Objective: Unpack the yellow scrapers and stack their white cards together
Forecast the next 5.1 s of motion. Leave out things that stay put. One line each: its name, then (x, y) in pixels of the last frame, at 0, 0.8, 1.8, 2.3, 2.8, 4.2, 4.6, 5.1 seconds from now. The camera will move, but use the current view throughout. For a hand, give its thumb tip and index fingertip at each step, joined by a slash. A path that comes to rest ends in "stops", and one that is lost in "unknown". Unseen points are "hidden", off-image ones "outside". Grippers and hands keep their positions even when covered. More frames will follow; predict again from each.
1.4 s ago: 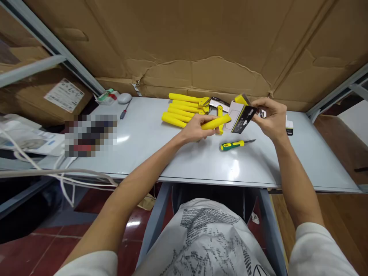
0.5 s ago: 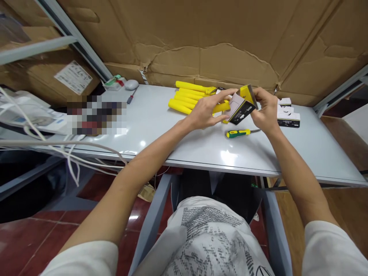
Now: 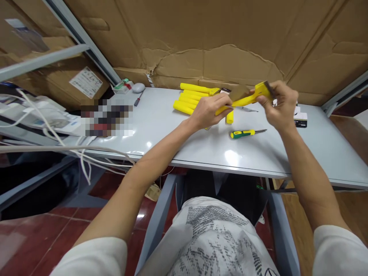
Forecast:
yellow scraper: (244, 100) (259, 92) (211, 77) (206, 80) (201, 83) stops
yellow scraper: (230, 117) (230, 117) (230, 117) (230, 117) (230, 117) (241, 103) (247, 113) (248, 110)
white and black card: (236, 94) (222, 94) (185, 71) (192, 80) (210, 93) (287, 109) hidden hidden
white and black card: (229, 89) (229, 89) (229, 89) (229, 89) hidden (248, 94) (262, 106) (253, 109)
left hand: (231, 108)/(231, 107) (215, 102)/(223, 104) (185, 71)/(178, 68) (193, 87)/(184, 65) (213, 89)/(204, 84) (234, 113)/(244, 100) (226, 115)/(250, 108) (224, 114)/(242, 108)
right hand: (253, 96)/(258, 94) (281, 88)/(286, 84) (224, 78)/(232, 79) unknown

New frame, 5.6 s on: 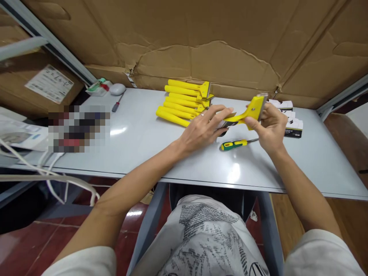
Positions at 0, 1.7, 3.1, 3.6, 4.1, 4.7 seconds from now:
yellow scraper: (241, 117) (186, 94) (180, 103) stops
stack of white and black cards: (289, 120) (289, 120) hidden (270, 109) (269, 104) (269, 103)
left hand: (226, 128)/(236, 111) (227, 134)/(223, 136) unknown
right hand: (240, 119)/(245, 110) (210, 83)/(212, 77) unknown

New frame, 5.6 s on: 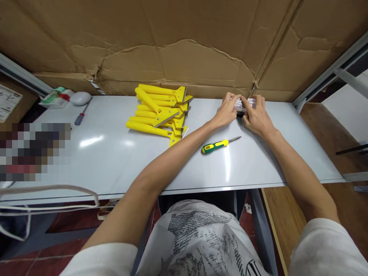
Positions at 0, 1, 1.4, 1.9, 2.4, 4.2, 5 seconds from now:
stack of white and black cards: (244, 107) (250, 106) (243, 109) (239, 109) (242, 112) (259, 105) (257, 109)
left hand: (234, 110)/(243, 96) (236, 109)/(244, 108) (237, 109)/(242, 102) (233, 104)/(238, 99) (238, 104)/(242, 103) (249, 103)/(244, 89) unknown
right hand: (245, 114)/(241, 96) (247, 108)/(242, 97) (244, 104)/(243, 100) (241, 104)/(238, 105) (242, 103)/(239, 103) (270, 95)/(266, 89) (262, 99)/(262, 95)

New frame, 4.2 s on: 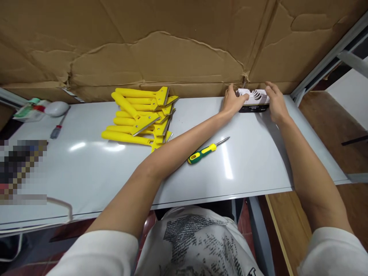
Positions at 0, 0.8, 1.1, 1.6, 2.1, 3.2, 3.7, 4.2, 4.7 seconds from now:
stack of white and black cards: (253, 100) (251, 104) (255, 106) (258, 107) (256, 109) (256, 105) (260, 105) (254, 107) (254, 107)
right hand: (265, 88)/(260, 81) (255, 93)/(257, 88) (258, 98)/(258, 94) (261, 100)/(260, 91) (258, 91)/(255, 96) unknown

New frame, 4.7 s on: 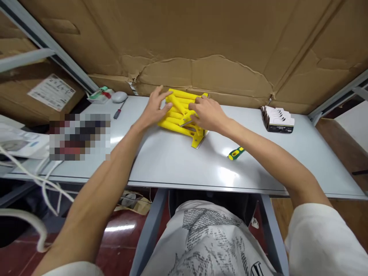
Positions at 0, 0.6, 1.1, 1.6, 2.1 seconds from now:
left hand: (175, 102)/(178, 91) (181, 115)/(187, 102) (186, 138)/(193, 110) (181, 130)/(185, 109) (182, 137)/(187, 114)
right hand: (195, 116)/(192, 112) (209, 121)/(211, 109) (191, 108)/(189, 97) unknown

